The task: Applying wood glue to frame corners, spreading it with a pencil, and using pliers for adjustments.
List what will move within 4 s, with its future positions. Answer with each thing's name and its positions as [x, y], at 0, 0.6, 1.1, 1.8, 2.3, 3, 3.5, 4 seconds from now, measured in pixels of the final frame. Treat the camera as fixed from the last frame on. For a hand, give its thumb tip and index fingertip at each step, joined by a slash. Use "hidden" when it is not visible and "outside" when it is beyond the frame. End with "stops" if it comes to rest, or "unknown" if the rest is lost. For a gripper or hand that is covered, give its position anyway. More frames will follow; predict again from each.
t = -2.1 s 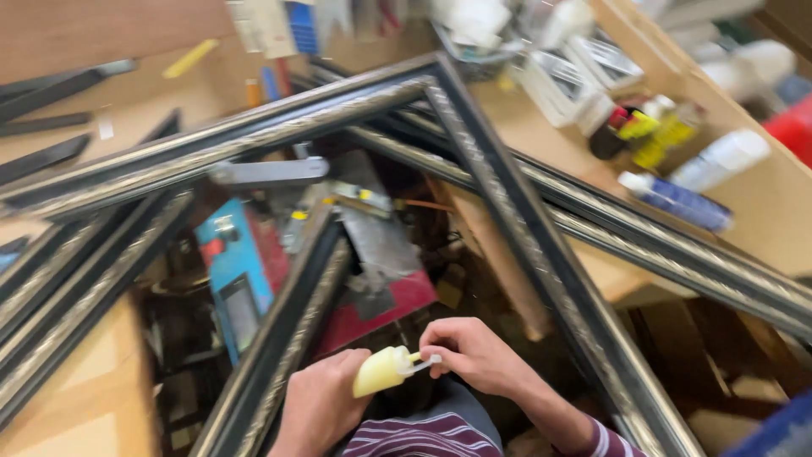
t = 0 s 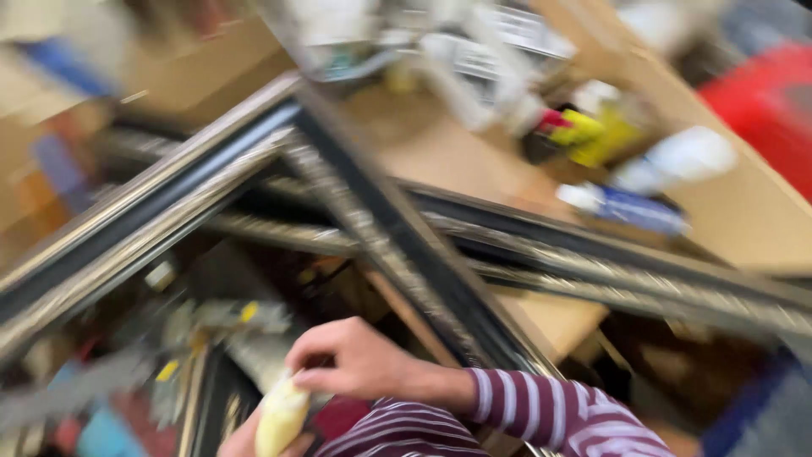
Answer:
yellow glue squeeze bottle: [282, 416] outside outside outside outside outside outside outside
left hand: [318, 434]/[295, 392] outside outside outside outside outside outside outside
right hand: [294, 382]/[291, 376] outside outside outside outside outside outside outside

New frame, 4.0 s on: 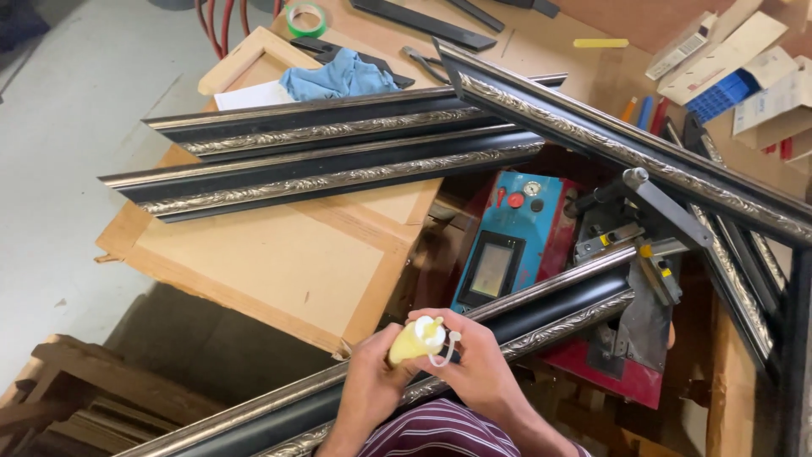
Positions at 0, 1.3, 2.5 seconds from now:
yellow glue squeeze bottle: [416, 340] [283, 287] [171, 414]
metal cutting pliers: [428, 65] [365, 11] [279, 313]
left hand: [437, 355]/[407, 359] [306, 291]/[267, 273] [183, 446]/[127, 408]
right hand: [416, 356]/[410, 320] [374, 19]/[371, 16] [304, 284]/[261, 304]

